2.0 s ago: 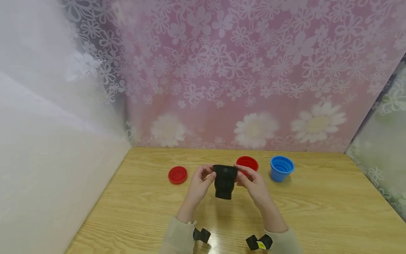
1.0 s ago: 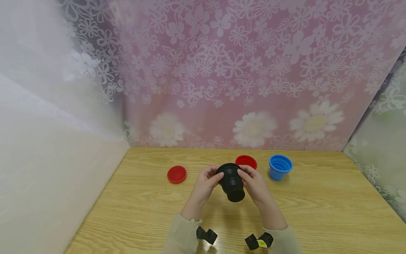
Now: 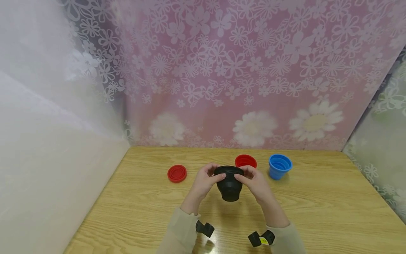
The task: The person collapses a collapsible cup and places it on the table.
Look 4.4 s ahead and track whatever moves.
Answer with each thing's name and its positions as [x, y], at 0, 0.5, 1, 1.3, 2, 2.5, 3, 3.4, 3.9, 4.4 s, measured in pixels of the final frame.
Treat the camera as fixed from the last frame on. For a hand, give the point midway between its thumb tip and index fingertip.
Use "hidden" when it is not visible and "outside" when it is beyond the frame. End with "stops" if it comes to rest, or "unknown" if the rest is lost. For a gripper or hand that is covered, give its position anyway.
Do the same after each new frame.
black collapsible cup: [230, 183] [229, 180] [230, 175] [231, 171] [235, 170] [233, 169] [228, 167] [230, 167] [230, 166] [226, 162]
left hand: [228, 171] [229, 169] [228, 166] [227, 164] [228, 166] [226, 164] [222, 162] [225, 163] [224, 163] [221, 160]
right hand: [240, 173] [239, 172] [238, 167] [242, 164] [245, 163] [245, 164] [242, 167] [244, 165] [244, 164] [240, 165]

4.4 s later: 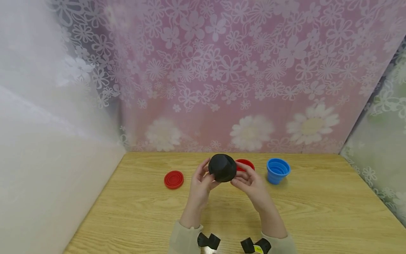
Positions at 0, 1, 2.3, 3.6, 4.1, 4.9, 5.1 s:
black collapsible cup: [223, 168] [223, 182] [228, 180] [229, 186] stops
left hand: [218, 166] [216, 176] [221, 175] [228, 172] stops

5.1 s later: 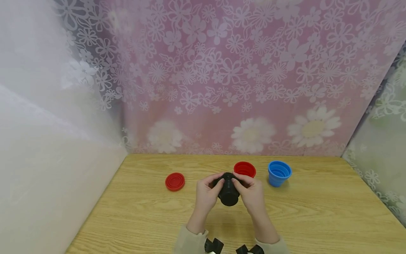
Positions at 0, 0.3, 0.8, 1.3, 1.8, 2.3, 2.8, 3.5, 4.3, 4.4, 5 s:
black collapsible cup: [228, 188] [229, 188] [228, 187] [230, 187] [228, 185] [228, 186] [228, 186] [227, 183] [226, 182] [228, 182] [232, 180]

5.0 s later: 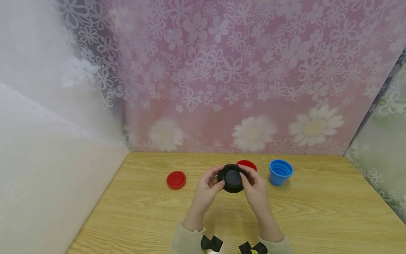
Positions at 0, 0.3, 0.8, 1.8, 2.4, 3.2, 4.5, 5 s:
black collapsible cup: [233, 179] [231, 179] [228, 177] [228, 173] [227, 174] [229, 176] [229, 179] [230, 187]
left hand: [230, 174] [229, 174] [225, 172] [226, 169] [225, 170] [222, 171] [224, 171] [226, 180]

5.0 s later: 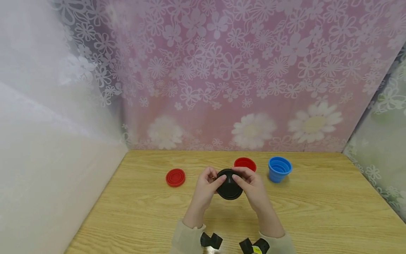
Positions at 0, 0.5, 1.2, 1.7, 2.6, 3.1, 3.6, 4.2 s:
black collapsible cup: [229, 184] [228, 185] [228, 186] [228, 184] [230, 181] [232, 178] [228, 172] [228, 172]
left hand: [225, 177] [230, 175] [229, 176] [229, 174] [227, 171] [227, 173] [222, 169] [222, 170]
right hand: [236, 173] [235, 175] [234, 176] [235, 174] [239, 171] [244, 167] stops

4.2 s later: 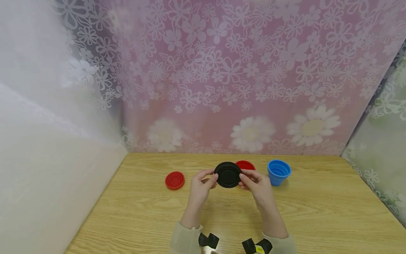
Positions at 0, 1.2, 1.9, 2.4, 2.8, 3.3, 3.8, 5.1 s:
black collapsible cup: [228, 175] [228, 176] [228, 175] [227, 176] [228, 177] [221, 171] [212, 168] [206, 174]
left hand: [222, 173] [220, 172] [219, 172] [221, 171] [221, 171] [216, 168] [208, 167] [205, 168]
right hand: [244, 173] [245, 172] [245, 172] [244, 172] [244, 172] [244, 171] [245, 171] [258, 169]

